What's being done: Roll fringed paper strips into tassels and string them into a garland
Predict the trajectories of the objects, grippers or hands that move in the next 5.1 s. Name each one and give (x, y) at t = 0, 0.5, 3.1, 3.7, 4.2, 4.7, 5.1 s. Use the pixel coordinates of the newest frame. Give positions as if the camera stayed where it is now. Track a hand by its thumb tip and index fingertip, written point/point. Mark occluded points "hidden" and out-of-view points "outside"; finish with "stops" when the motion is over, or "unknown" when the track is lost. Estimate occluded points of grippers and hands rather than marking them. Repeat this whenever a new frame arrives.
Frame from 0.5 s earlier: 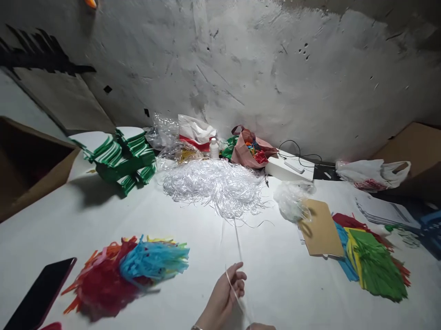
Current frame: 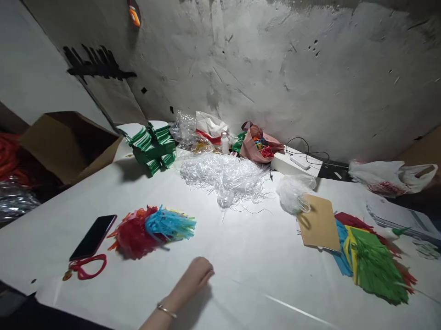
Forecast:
white string: (265, 297) (249, 284) (255, 213) (262, 232) (280, 236) (244, 208) (245, 213)
left hand: (216, 270)/(214, 275) (235, 286)/(236, 294) (249, 215)/(251, 214) (232, 197)/(233, 194) (232, 198)/(233, 197) (232, 203)/(233, 202) (229, 194)/(230, 191)

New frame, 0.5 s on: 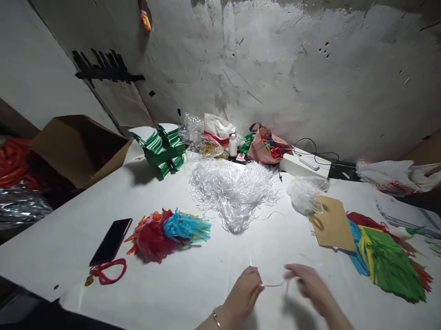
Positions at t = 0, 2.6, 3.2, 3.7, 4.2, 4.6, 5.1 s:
white string: (273, 284) (269, 214) (282, 232) (300, 236) (258, 209) (261, 214) (281, 234)
left hand: (261, 286)/(260, 295) (262, 216)/(264, 215) (244, 198)/(245, 195) (244, 199)/(245, 198) (245, 204)/(246, 203) (241, 195)/(241, 192) (242, 190)/(241, 187)
right hand: (275, 257)/(275, 260) (269, 215)/(267, 218) (273, 235)/(270, 249) (315, 226)/(308, 229) (247, 200)/(247, 207) (265, 215)/(263, 226) unknown

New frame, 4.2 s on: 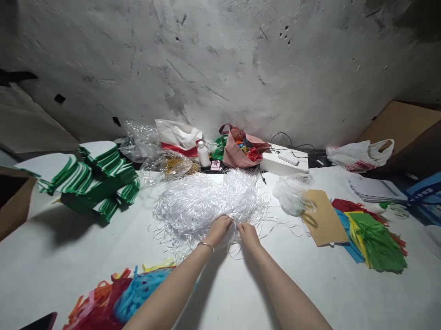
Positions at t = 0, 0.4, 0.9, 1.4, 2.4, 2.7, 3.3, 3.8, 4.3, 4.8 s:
white string: (249, 229) (256, 239) (284, 260) (319, 286) (309, 297) (319, 303) (325, 293) (338, 308) (340, 317) outside
multicolored bunch of paper tassels: (121, 299) (121, 299) (121, 299) (121, 299) (168, 308) (179, 310) (193, 298) (202, 304) stops
pink paper tassel: hidden hidden hidden hidden hidden (192, 313) (195, 319) (226, 317) outside hidden
red paper tassel: hidden hidden hidden hidden hidden hidden hidden hidden (220, 311) outside
left hand: (233, 225)/(234, 224) (226, 214)/(225, 210) (226, 208)/(225, 204) (219, 266)/(222, 273) unknown
right hand: (235, 222)/(237, 230) (261, 240)/(261, 254) unknown

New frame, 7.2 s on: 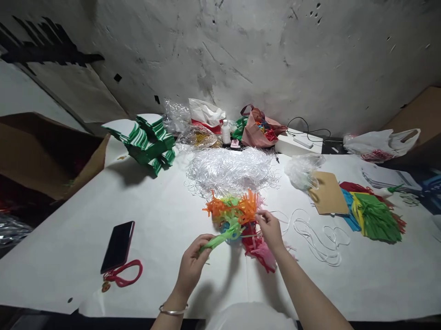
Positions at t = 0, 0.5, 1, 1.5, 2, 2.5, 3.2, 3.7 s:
light green paper tassel: (224, 236) (236, 261) (249, 276) (259, 299) (262, 309) (268, 252) (268, 261) (280, 243)
left hand: (210, 246)/(213, 250) (225, 271)/(222, 279) (234, 285)/(231, 293) (232, 306)/(236, 314) (238, 320)/(245, 328) (250, 267)/(248, 244) (241, 266)/(246, 282) (226, 237)/(230, 227)
right hand: (256, 214)/(255, 214) (235, 244)/(235, 244) unknown

